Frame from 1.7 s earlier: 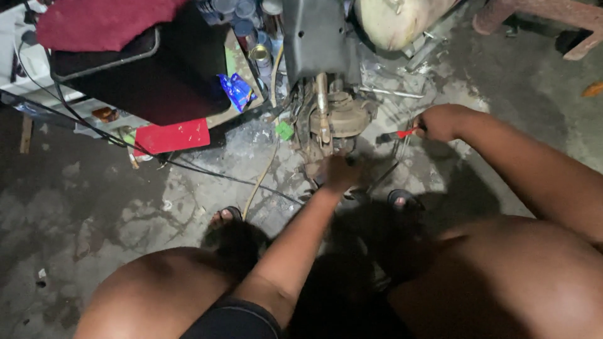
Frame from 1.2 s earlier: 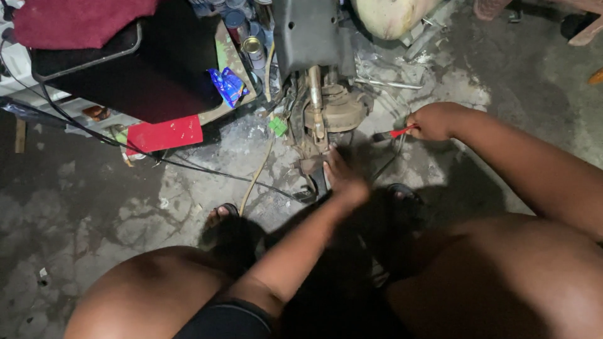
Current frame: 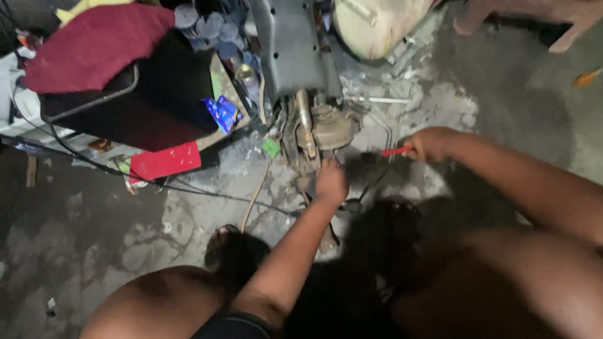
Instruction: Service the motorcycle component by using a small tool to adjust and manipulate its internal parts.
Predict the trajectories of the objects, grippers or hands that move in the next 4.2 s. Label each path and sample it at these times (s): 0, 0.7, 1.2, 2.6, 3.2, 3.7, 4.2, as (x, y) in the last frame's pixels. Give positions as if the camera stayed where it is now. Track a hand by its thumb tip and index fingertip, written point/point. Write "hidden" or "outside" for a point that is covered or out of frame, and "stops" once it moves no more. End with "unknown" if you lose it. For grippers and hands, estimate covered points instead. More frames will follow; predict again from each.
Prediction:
small red-handled brush: (392, 152) (365, 129) (350, 136) (342, 143) (364, 150) (375, 165) (373, 179)
left hand: (343, 177)/(341, 172) (319, 154)/(320, 149) (321, 154)/(321, 149) (321, 148)/(325, 156) (297, 141)/(306, 144) (262, 123)/(276, 121) (291, 123)/(296, 113)
right hand: (406, 156)/(417, 157) (381, 134)/(382, 133) (363, 139)/(364, 140) (356, 148)/(356, 146) (374, 154)/(376, 150) (377, 171)/(378, 164) (379, 183)/(384, 177)

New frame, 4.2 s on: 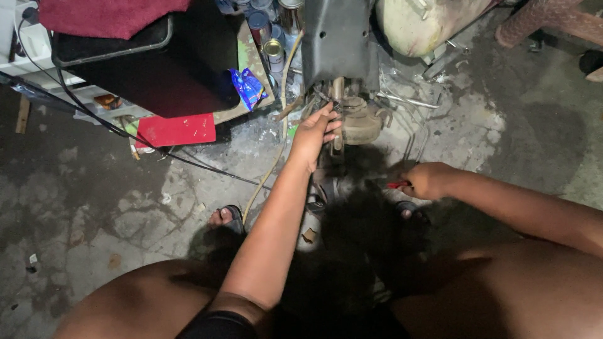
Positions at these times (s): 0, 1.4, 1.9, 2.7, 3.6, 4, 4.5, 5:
small red-handled brush: (394, 185) (393, 70) (350, 95) (355, 108) (348, 137) stops
left hand: (324, 114)/(329, 104) (333, 97)/(330, 78) (332, 99)/(330, 84) (307, 95)/(304, 80) (348, 142)/(340, 138) (343, 142)/(332, 137) (351, 153)/(340, 154) (345, 158)/(345, 159)
right hand: (401, 190)/(404, 184) (387, 68)/(386, 67) (353, 102)/(345, 93) (350, 111)/(357, 110) (345, 141)/(345, 139) (348, 139)/(346, 134) (349, 138)/(339, 133) (350, 139)/(345, 133)

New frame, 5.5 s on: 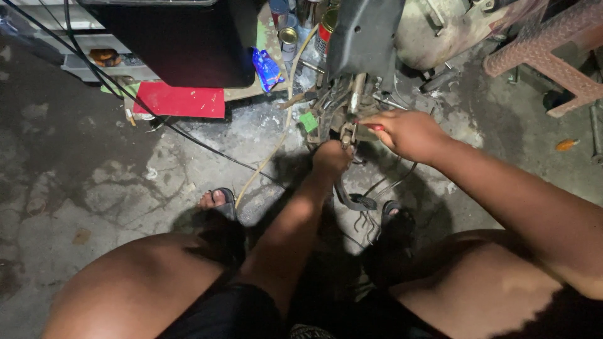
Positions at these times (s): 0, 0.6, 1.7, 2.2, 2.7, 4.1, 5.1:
small red-handled brush: (371, 125) (373, 124) (362, 128) (359, 149) (360, 153) (389, 147) (374, 126)
left hand: (350, 160)/(344, 164) (356, 147)/(350, 155) (350, 151)/(342, 158) (341, 149)/(336, 162) (345, 155)/(339, 159) (358, 138)/(343, 137) (358, 146)/(342, 150)
right hand: (375, 131)/(365, 125) (374, 126)/(366, 123) (359, 132)/(362, 132) (361, 154)/(356, 150) (365, 159)/(361, 156) (389, 155)/(393, 159) (376, 133)/(367, 125)

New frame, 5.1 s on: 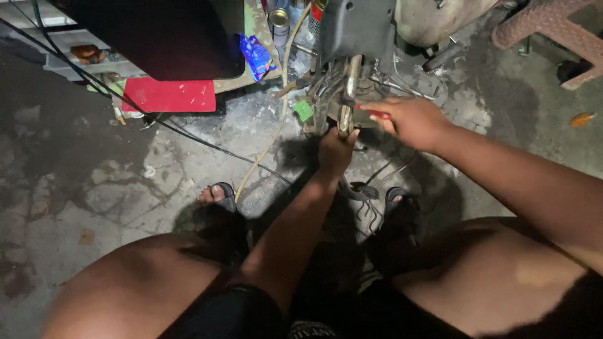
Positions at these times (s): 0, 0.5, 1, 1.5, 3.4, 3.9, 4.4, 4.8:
small red-handled brush: (373, 112) (370, 116) (370, 121) (370, 113) hidden hidden hidden (563, 47)
left hand: (359, 133)/(342, 138) (353, 129)/(360, 137) (355, 135)/(351, 144) (352, 135)/(351, 156) (354, 134)/(351, 148) (357, 135)/(350, 145) (358, 136)/(351, 151) (361, 133)/(344, 131)

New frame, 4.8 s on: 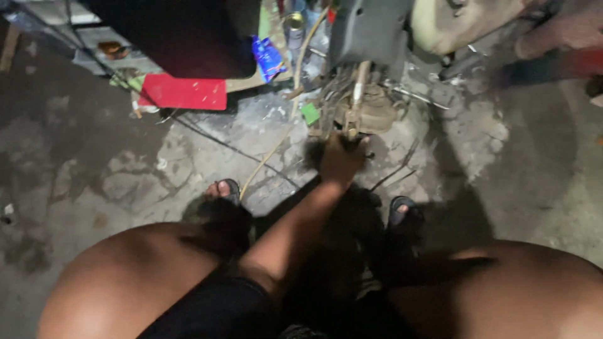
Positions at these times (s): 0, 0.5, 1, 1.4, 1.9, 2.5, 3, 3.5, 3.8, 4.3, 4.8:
small red-handled brush: (561, 66) (375, 119) (368, 125) (368, 126) (371, 128) (365, 127) (370, 131) (365, 132) (365, 131) (363, 124) (361, 124)
left hand: (364, 143)/(348, 139) (357, 136)/(343, 144) (359, 134)/(354, 145) (355, 137)/(353, 146) (354, 146)/(350, 159) (353, 145)/(348, 156) (351, 145)/(347, 156) (353, 147)/(346, 154) (353, 149)/(346, 155) (354, 145)/(343, 143) (353, 141)/(350, 144)
right hand: (410, 101)/(426, 113) (369, 130)/(362, 118) (364, 128)/(359, 120) (367, 131)/(366, 124) (372, 132)/(371, 124) (363, 133)/(357, 124) (366, 136)/(369, 135) (359, 138)/(359, 140) (359, 131)/(360, 138) (359, 126)/(359, 133) (360, 131)/(350, 121)

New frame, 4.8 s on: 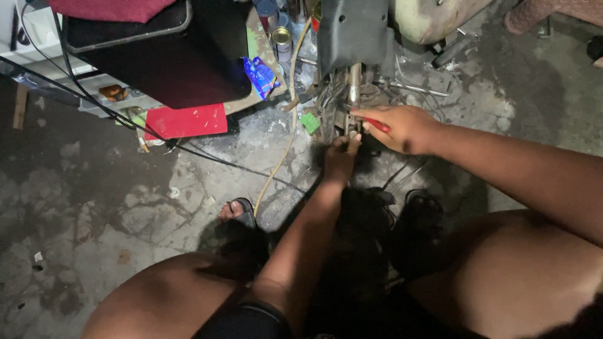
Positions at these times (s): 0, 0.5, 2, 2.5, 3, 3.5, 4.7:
small red-handled brush: (367, 120) (368, 119) (369, 130) (370, 136) (382, 116) (375, 121) (377, 135)
right hand: (367, 127)/(355, 118) (365, 123)/(360, 118) (374, 140)/(363, 128) (378, 144)/(362, 133) (382, 125)/(368, 119) (373, 130)/(369, 126) (374, 143)/(370, 141)

